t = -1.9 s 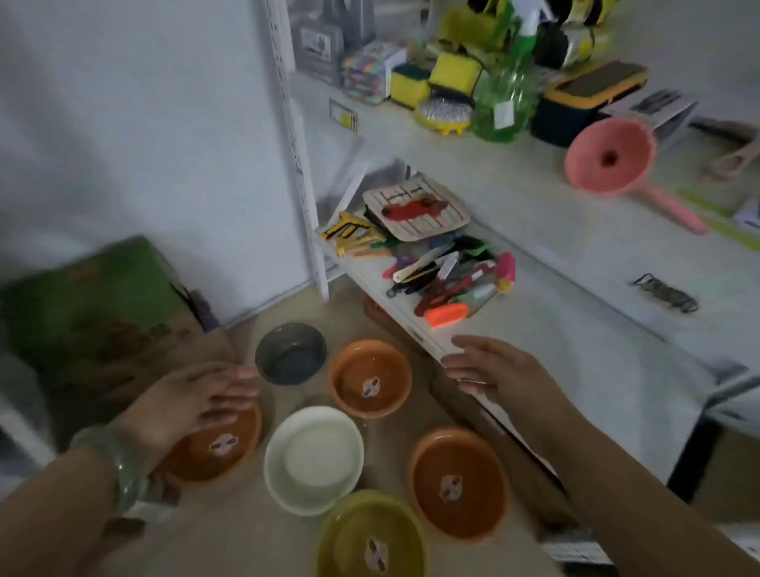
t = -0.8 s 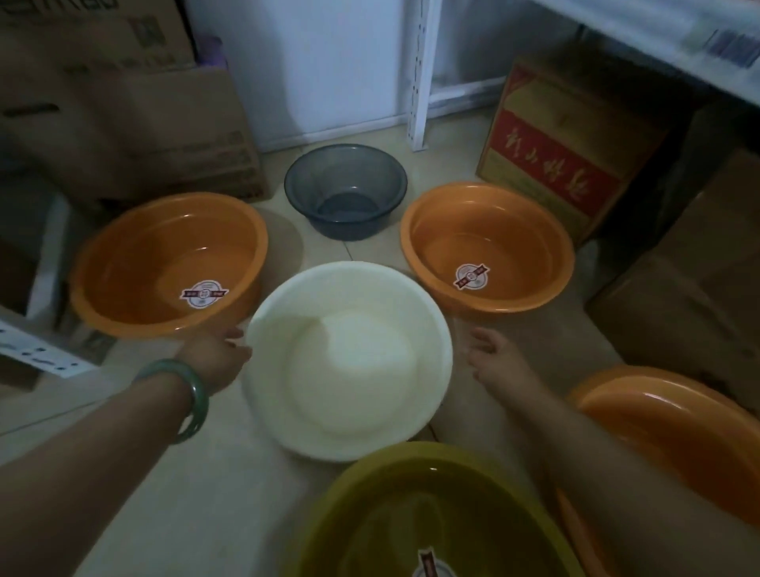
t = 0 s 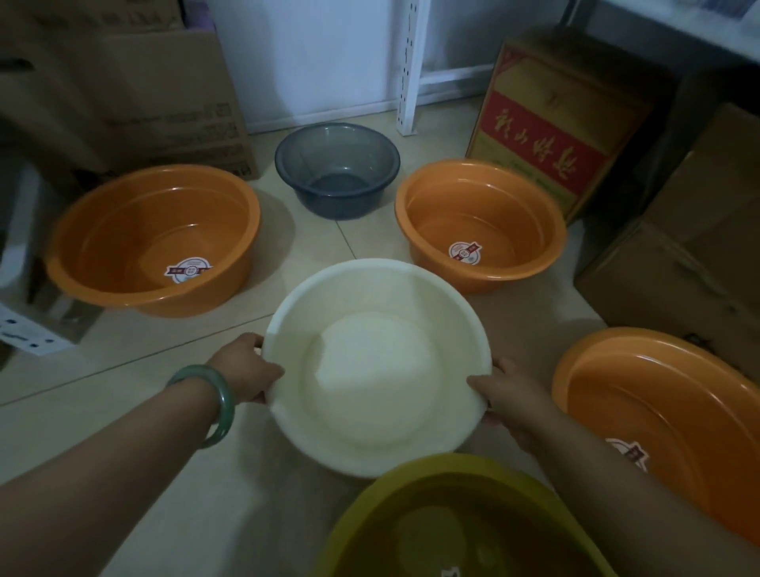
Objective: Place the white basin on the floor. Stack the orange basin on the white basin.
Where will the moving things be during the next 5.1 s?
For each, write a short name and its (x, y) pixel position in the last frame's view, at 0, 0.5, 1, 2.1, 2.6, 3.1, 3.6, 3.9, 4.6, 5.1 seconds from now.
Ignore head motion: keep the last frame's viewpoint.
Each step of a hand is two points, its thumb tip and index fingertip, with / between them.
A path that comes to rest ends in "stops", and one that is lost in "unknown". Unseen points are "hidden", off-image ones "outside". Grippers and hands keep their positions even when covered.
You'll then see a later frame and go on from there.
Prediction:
orange basin with sticker: (665, 428) (665, 428) (665, 428) (700, 475) (625, 345) (392, 310) (379, 349) (373, 349) (392, 385) (392, 385)
left hand: (284, 370)/(272, 346) (284, 395)/(245, 347) (332, 423)/(325, 437) (578, 405)/(558, 396) (485, 294)/(480, 284) (270, 282)/(264, 282) (282, 336)/(273, 331) (283, 340)/(265, 325) (283, 395)/(256, 367) (332, 561)/(319, 508)
right hand: (470, 381)/(471, 356) (474, 407)/(491, 372) (544, 420)/(539, 384) outside (758, 374)/(750, 368) (510, 308)/(516, 289) (481, 350)/(486, 325) (475, 357)/(482, 331) (498, 389)/(505, 344) (595, 554)/(580, 491)

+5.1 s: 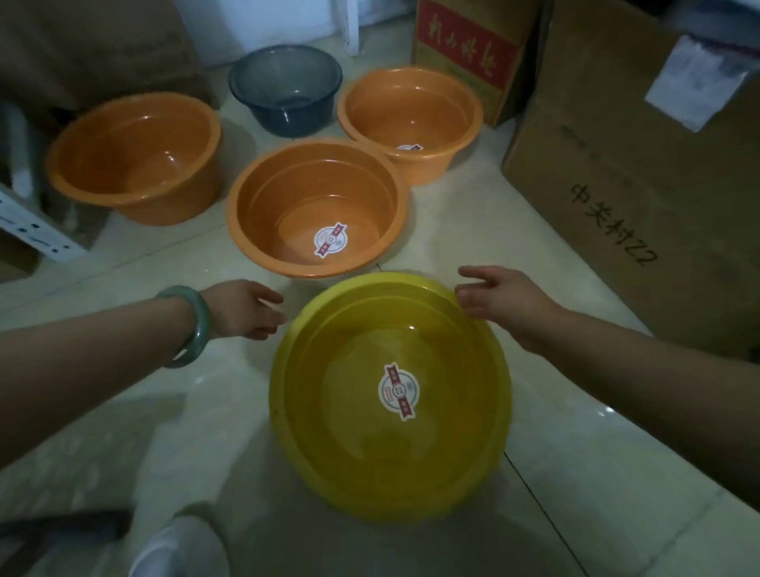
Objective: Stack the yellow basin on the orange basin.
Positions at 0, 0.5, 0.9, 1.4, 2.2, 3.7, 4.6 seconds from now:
yellow basin with sticker: (391, 395) (388, 393) (403, 388) (443, 287) (305, 156) (323, 220) (365, 258)
left hand: (287, 318)/(282, 304) (299, 368)/(298, 351) (309, 364)/(310, 352) (332, 258)/(335, 256) (202, 110)/(207, 116) (240, 192)/(238, 177) (283, 224)/(274, 205)
right hand: (457, 298)/(459, 274) (486, 381)/(488, 374) (504, 375)/(499, 367) (556, 262)/(557, 262) (397, 130)/(397, 132) (386, 199)/(402, 171) (435, 238)/(439, 203)

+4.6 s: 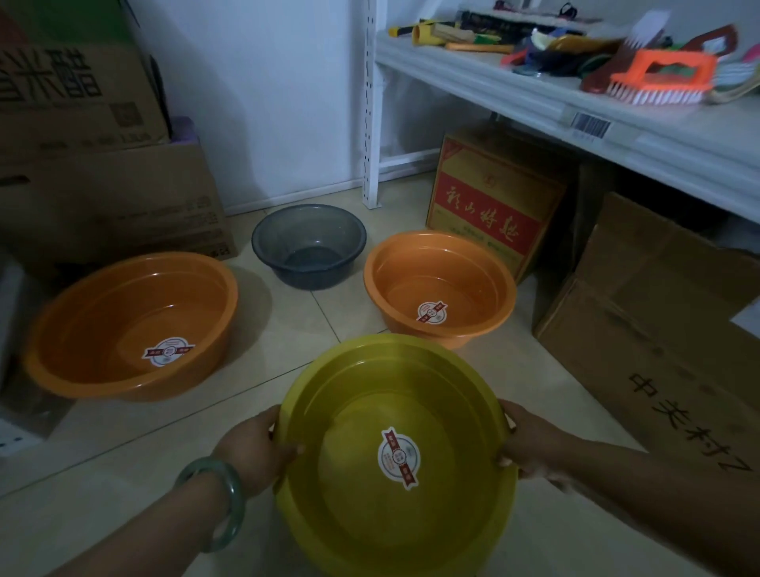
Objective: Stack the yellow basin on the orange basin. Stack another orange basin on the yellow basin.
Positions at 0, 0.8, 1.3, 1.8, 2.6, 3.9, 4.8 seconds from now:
yellow basin with sticker: (397, 458) (383, 439) (383, 439) (383, 439) (383, 439) hidden hidden
orange basin with sticker: (439, 285) (439, 285) (439, 285) (442, 283) (428, 251) (396, 458) (389, 377)
left hand: (308, 445)/(294, 408) (386, 296)/(358, 287) (374, 268)/(360, 276) (386, 289)/(380, 289) (339, 247)/(345, 244) (299, 443)/(284, 399) (313, 362)/(297, 336)
right hand: (496, 459)/(488, 399) (504, 317)/(523, 317) (504, 293)/(530, 296) (501, 303)/(495, 302) (516, 256)/(514, 267) (490, 442)/(485, 391) (459, 360)/(476, 335)

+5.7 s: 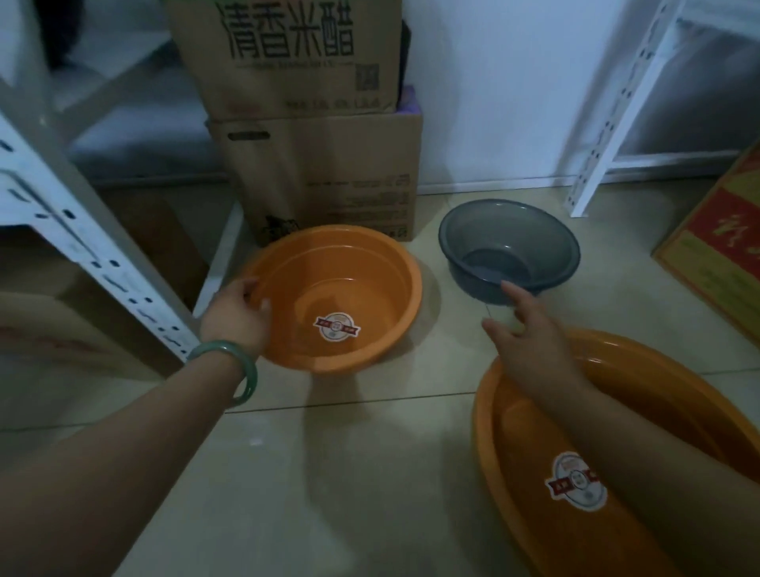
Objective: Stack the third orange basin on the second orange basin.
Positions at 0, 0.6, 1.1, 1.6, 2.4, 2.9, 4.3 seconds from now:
orange basin with sticker: (330, 297) (329, 298) (334, 302) (386, 296) (620, 415) (579, 456) (570, 395)
left hand: (269, 295)/(261, 275) (255, 293)/(240, 288) (246, 297)/(245, 291) (290, 269)/(286, 265) (532, 349)/(523, 322) (513, 407)/(502, 384) (549, 324)/(535, 315)
right hand: (484, 314)/(502, 272) (411, 310)/(433, 281) (422, 309)/(443, 285) (511, 304)/(538, 283) outside outside outside

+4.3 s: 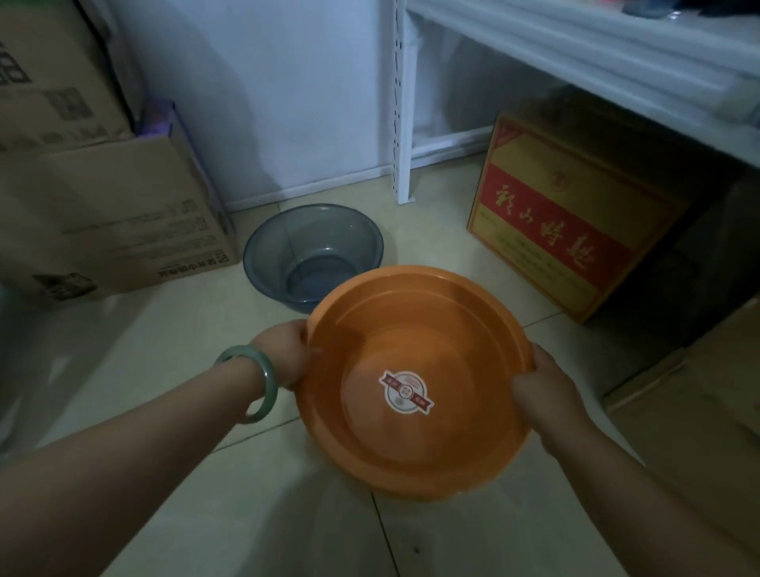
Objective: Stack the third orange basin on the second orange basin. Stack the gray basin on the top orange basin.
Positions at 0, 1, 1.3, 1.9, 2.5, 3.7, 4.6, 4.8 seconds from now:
orange basin with sticker: (414, 381) (455, 406) (455, 406) (455, 406) (455, 406) (422, 394) (429, 384) (448, 382)
gray translucent basin: (312, 253) (309, 254) (302, 237) (328, 191) (424, 323) (408, 377) (414, 369) (435, 364)
left hand: (324, 341)/(322, 331) (248, 259)/(258, 260) (240, 244)/(247, 238) (248, 185)/(255, 170) (337, 303)/(324, 262) (341, 347)/(338, 303) (340, 314)/(349, 315) (365, 300)/(372, 305)
right hand: (504, 375)/(512, 333) (366, 242)/(369, 249) (363, 239)/(388, 224) (433, 201)/(467, 182) (533, 327)/(560, 312) (495, 381)/(519, 336) (504, 379)/(534, 361) (525, 387)/(553, 374)

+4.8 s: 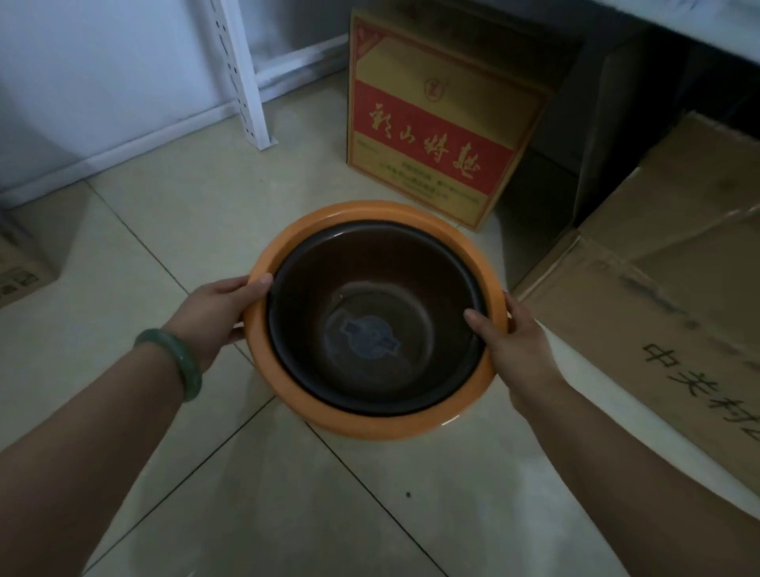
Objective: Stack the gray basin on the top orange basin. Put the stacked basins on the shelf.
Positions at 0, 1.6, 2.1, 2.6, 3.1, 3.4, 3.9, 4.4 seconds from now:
orange basin with sticker: (375, 325) hidden hidden outside outside outside outside outside

